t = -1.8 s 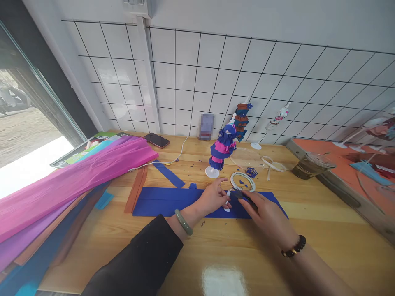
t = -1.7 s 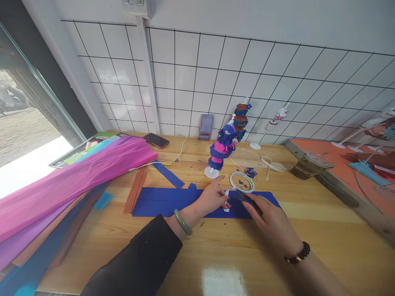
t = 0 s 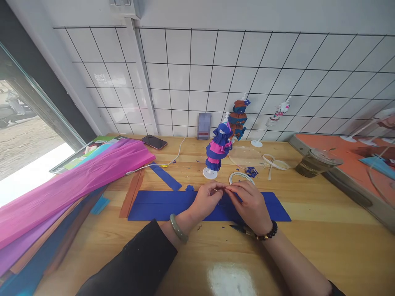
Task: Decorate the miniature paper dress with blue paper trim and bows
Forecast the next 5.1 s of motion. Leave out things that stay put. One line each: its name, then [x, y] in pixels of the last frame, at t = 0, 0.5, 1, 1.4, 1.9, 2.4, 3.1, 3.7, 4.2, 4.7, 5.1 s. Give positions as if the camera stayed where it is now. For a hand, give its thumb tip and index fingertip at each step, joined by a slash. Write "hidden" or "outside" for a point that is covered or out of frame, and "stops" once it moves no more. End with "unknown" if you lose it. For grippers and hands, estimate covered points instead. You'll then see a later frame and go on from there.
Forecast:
thin strip of double-sided tape: [223, 189] [223, 190] [224, 189] [224, 189] [224, 193] [222, 192] [219, 194] [217, 191] [215, 187] [215, 188] [213, 189]
left hand: [223, 192]/[230, 190] [221, 195]/[230, 195] [222, 194]/[230, 197] [224, 194]/[231, 195] [226, 200]/[234, 197] [223, 193]/[229, 191] [221, 195]/[229, 190] [213, 180]/[213, 172] [210, 162]/[205, 164] [209, 163]/[203, 160] [210, 162]/[205, 159]
right hand: [229, 192]/[225, 190] [229, 192]/[224, 188] [228, 192]/[221, 185] [229, 192]/[222, 186] [228, 193]/[227, 193] [230, 192]/[225, 186] [232, 190]/[227, 186] [229, 188]/[227, 189] [223, 175]/[223, 175] [213, 163]/[213, 162] [210, 163]/[212, 166]

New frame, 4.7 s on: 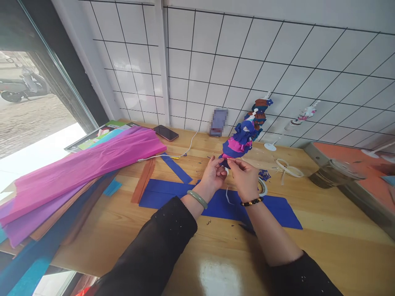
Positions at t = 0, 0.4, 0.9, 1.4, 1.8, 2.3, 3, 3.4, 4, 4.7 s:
thin strip of double-sided tape: [227, 186] [226, 186] [225, 187] [224, 186] [224, 186] [224, 183] [224, 181] [225, 184] [228, 184] [213, 183]
left hand: [224, 160]/[217, 157] [225, 160]/[218, 156] [225, 161]/[219, 156] [226, 158]/[220, 155] [227, 158]/[220, 154] [226, 159]/[221, 154] [227, 159]/[222, 154] [217, 154]/[220, 159] [209, 163]/[207, 158] [204, 182]/[205, 184]
right hand: [229, 160]/[228, 160] [227, 160]/[228, 163] [226, 157]/[231, 164] [227, 157]/[234, 166] [228, 157]/[233, 166] [230, 162]/[226, 157] [233, 162]/[232, 160] [237, 166]/[235, 164] [237, 174]/[236, 179] [217, 183]/[214, 191]

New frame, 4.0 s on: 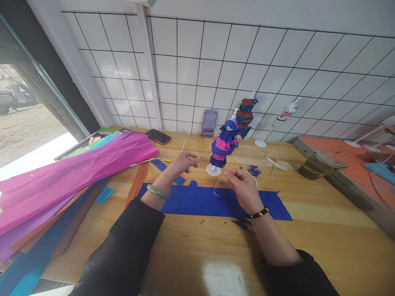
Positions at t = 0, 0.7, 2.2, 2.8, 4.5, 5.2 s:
thin strip of double-sided tape: [218, 183] [205, 183] [215, 182] [214, 183] [216, 183] [226, 182]
left hand: [200, 163]/[198, 159] [197, 183]/[198, 184] [208, 156]/[210, 161] [209, 152]/[213, 157] [204, 155]/[211, 157] [201, 146]/[202, 151]
right hand: [225, 172]/[226, 177] [208, 182]/[206, 190] [219, 165]/[221, 164] [218, 158]/[219, 158] [233, 165]/[234, 168] [264, 180]/[258, 183]

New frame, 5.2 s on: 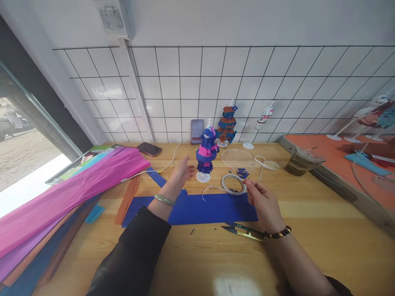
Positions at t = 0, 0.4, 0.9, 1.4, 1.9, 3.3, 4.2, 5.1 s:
left hand: [188, 155]/[190, 160] [196, 125]/[194, 126] [216, 122]/[211, 123] [214, 121]/[212, 123] [214, 120]/[211, 119] [203, 134]/[206, 123] [204, 131]/[207, 127] unknown
right hand: [246, 182]/[243, 185] [240, 186]/[235, 188] [233, 191]/[229, 196] [232, 192]/[228, 198] [231, 193]/[226, 199] [229, 196]/[224, 199] stops

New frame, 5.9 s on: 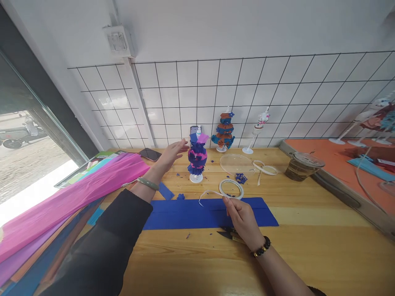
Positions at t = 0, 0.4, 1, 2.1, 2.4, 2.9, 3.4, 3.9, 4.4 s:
left hand: [184, 141]/[189, 143] [178, 155]/[179, 161] [181, 174]/[183, 185] [181, 176]/[187, 179] [182, 176]/[184, 185] [179, 175]/[180, 187] [176, 174]/[183, 188] [178, 175]/[183, 182] [185, 179]/[186, 182]
right hand: [225, 200]/[230, 217] [224, 202]/[235, 221] [226, 196]/[227, 191] [232, 194]/[229, 199] [236, 195]/[228, 197] [238, 196]/[228, 199] [235, 195]/[227, 199] [225, 200]/[224, 205] [227, 199]/[232, 217]

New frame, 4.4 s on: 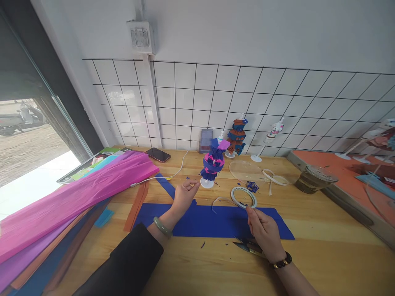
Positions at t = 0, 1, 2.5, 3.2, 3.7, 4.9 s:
left hand: [200, 184]/[199, 187] [193, 178]/[194, 188] [188, 176]/[193, 180] [188, 177]/[193, 179] [194, 179]/[191, 176] [199, 183]/[192, 170]
right hand: [247, 209]/[250, 227] [243, 209]/[242, 215] [257, 206]/[253, 220] [255, 205]/[249, 213] [245, 198]/[246, 188] [221, 179]/[230, 163]

